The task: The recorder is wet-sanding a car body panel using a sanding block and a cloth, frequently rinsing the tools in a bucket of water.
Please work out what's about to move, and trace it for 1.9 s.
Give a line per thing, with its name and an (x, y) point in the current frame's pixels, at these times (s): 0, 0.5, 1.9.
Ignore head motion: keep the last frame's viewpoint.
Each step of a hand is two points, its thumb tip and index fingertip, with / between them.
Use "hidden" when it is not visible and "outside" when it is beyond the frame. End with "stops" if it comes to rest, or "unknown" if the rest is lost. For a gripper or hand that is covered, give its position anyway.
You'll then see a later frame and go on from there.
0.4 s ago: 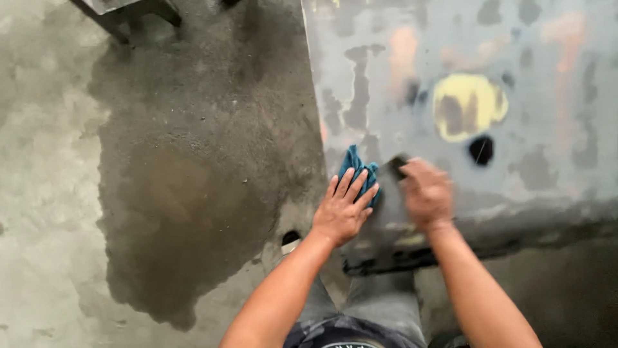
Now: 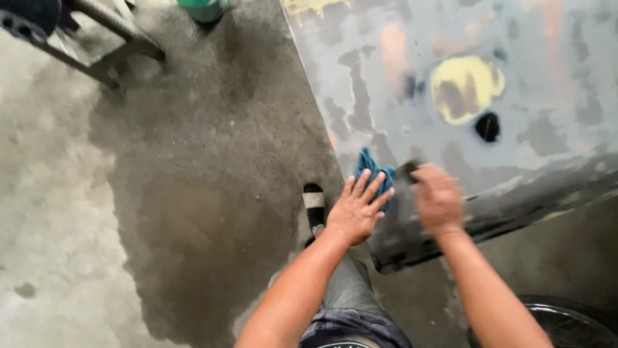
blue cloth: (373, 177) (338, 80) outside
dark sanding block: (413, 174) (397, 99) outside
left hand: (382, 214)/(392, 189) (346, 118)/(354, 91) outside
right hand: (415, 187)/(418, 173) (393, 108)/(400, 93) outside

